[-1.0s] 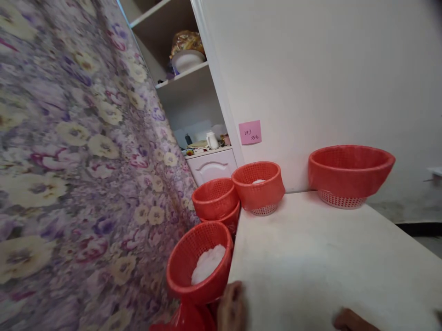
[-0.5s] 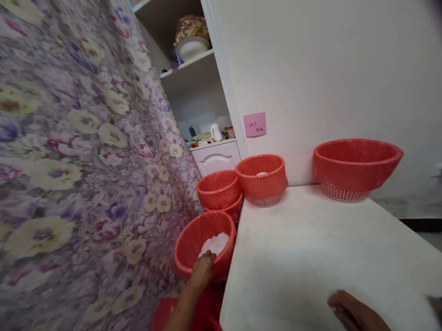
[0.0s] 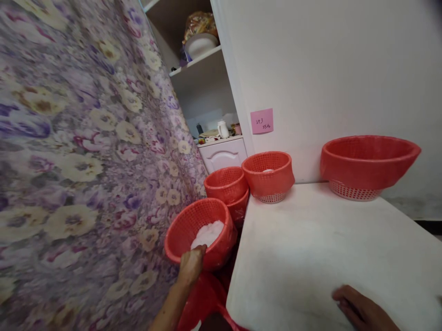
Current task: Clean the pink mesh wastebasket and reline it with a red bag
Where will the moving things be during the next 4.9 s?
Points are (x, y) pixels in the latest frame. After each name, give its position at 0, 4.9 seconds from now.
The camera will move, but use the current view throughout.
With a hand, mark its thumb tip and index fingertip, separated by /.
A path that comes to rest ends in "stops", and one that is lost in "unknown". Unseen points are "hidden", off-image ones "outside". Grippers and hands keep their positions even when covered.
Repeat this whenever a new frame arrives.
pink mesh wastebasket: (200, 235) (359, 259)
red plastic bag with white waste: (200, 233) (350, 250)
right hand: (339, 304)/(335, 304) (390, 206)/(386, 209)

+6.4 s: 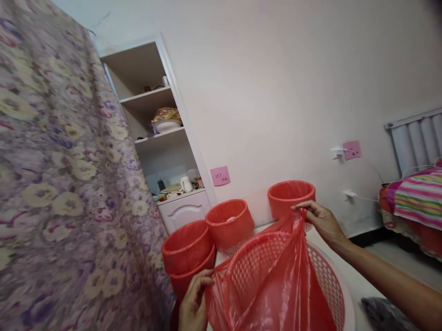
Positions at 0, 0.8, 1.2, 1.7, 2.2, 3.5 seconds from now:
red plastic bag with white waste: (276, 285) (274, 276) (272, 266) (272, 264) (282, 271) (272, 265)
left hand: (212, 287)/(213, 286) (216, 261)/(216, 272) (222, 268)/(218, 271) (204, 241)/(203, 244) (228, 304)/(226, 259) (243, 259)/(238, 241)
right hand: (299, 208)/(295, 207) (293, 223)/(298, 224) (287, 216)/(291, 221) (299, 199)/(298, 199) (322, 214)/(312, 201) (287, 243)/(282, 232)

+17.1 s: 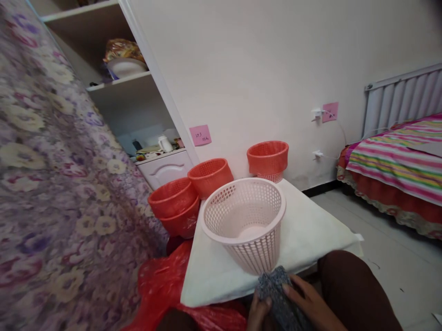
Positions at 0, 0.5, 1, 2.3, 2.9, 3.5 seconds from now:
gray cleaning cloth: (280, 296) (282, 304) (283, 304) (274, 295) (272, 304) (270, 309)
left hand: (266, 300)/(272, 280) (267, 303)/(273, 287) (262, 294)/(268, 285) (273, 304)/(266, 287) (270, 304)/(268, 294) (265, 320)/(263, 290)
right hand: (284, 286)/(277, 281) (285, 288)/(280, 279) (290, 283)/(285, 275) (278, 321)/(266, 293) (290, 321)/(273, 291) outside/(266, 314)

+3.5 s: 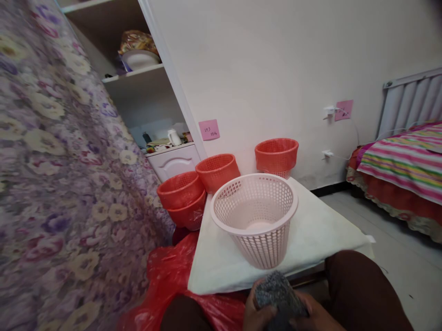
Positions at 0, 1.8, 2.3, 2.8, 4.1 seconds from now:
pink mesh wastebasket: (256, 218) (256, 218) (258, 222) (253, 242) (261, 237)
left hand: (274, 309)/(271, 281) (211, 236)/(211, 228) (222, 224)/(218, 206) (217, 247)/(210, 226) (250, 276)/(249, 255)

